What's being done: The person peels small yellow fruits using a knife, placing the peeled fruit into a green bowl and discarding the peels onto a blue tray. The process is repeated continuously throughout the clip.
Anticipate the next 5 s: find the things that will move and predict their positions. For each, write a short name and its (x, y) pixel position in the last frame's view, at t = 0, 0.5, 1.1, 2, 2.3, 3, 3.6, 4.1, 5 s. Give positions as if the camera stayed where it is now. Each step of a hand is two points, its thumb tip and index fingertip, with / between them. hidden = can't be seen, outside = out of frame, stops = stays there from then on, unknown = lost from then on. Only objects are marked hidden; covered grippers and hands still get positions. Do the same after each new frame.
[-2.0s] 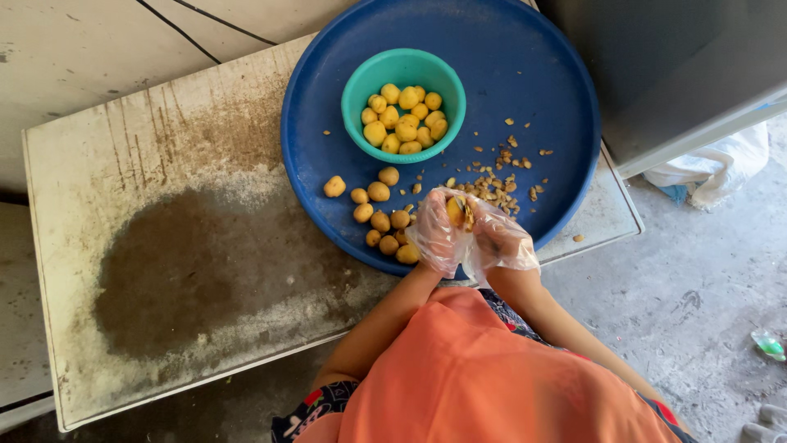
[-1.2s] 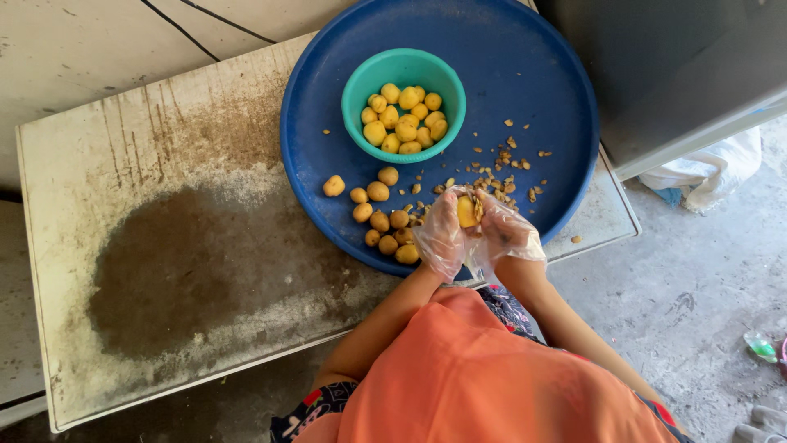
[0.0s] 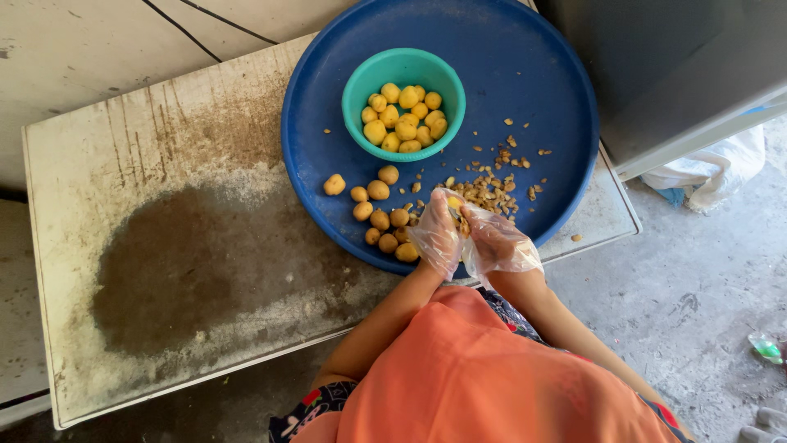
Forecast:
small yellow fruit: (454, 206) (454, 206) (454, 204) (447, 201) (446, 202) (443, 202) (443, 201) (441, 176) (441, 167)
small peeling knife: (464, 223) (462, 222) (465, 218) (460, 222) (458, 220) (460, 217) (461, 201) (463, 179) (465, 168)
left hand: (457, 203)/(452, 196) (443, 200)/(452, 199) (463, 205)/(455, 193) (429, 189)/(444, 189) (432, 199)/(431, 191) (438, 201)/(423, 186) (452, 203)/(432, 179) (430, 163)/(437, 166) (425, 157)/(435, 163)
right hand: (474, 232)/(467, 211) (475, 237)/(467, 215) (475, 234)/(470, 210) (472, 232)/(463, 210) (470, 235)/(463, 212) (470, 234)/(462, 211) (468, 213)/(464, 190) (476, 198)/(469, 175) (475, 180)/(467, 158)

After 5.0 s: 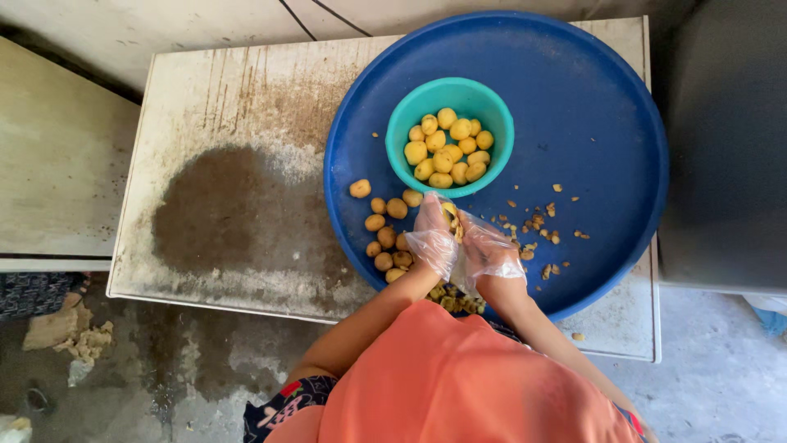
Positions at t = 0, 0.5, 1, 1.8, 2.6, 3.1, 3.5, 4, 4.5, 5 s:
small yellow fruit: (449, 213) (447, 224) (452, 229) (480, 219) (495, 232) (491, 223) (492, 233) (481, 228) stops
small peeling knife: (459, 228) (457, 233) (474, 233) (491, 237) (508, 225) (497, 240) (500, 238) (494, 246) (500, 244) (500, 246)
left hand: (432, 201)/(448, 207) (430, 206)/(444, 210) (446, 220)/(454, 217) (469, 213)/(473, 210) (485, 222)/(487, 216) (483, 216)/(485, 214) (488, 224)/(488, 223) (480, 228)/(482, 214) (475, 209)/(492, 220) (479, 213)/(490, 222)
right hand: (465, 241)/(463, 218) (466, 249)/(463, 225) (481, 245)/(477, 223) (495, 254)/(495, 229) (511, 239)/(512, 218) (502, 254)/(504, 235) (507, 249)/(508, 229) (501, 261)/(499, 245) (508, 262)/(506, 238) (506, 260)/(506, 236)

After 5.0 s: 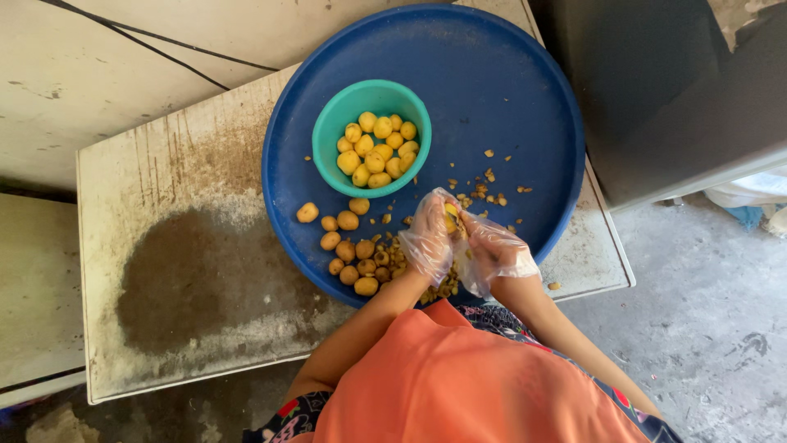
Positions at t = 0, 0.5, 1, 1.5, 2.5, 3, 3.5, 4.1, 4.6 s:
small yellow fruit: (449, 217) (451, 217) (460, 223) (453, 208) (428, 213) (402, 217) (396, 220) (382, 227) (413, 232)
small peeling knife: (462, 228) (464, 227) (470, 219) (461, 225) (439, 220) (412, 237) (402, 244) (387, 252) (409, 224)
left hand: (437, 201)/(452, 207) (436, 199)/(454, 206) (446, 204)/(458, 203) (434, 201)/(448, 201) (408, 202)/(433, 202) (384, 212)/(411, 210) (383, 219)/(406, 213) (371, 229)/(385, 221) (413, 235)/(399, 215)
right hand: (471, 240)/(465, 216) (474, 240)/(469, 217) (477, 233)/(470, 214) (474, 238)/(466, 215) (450, 236)/(442, 210) (432, 249)/(415, 223) (422, 255)/(401, 230) (406, 263)/(381, 240) (419, 235)/(409, 219)

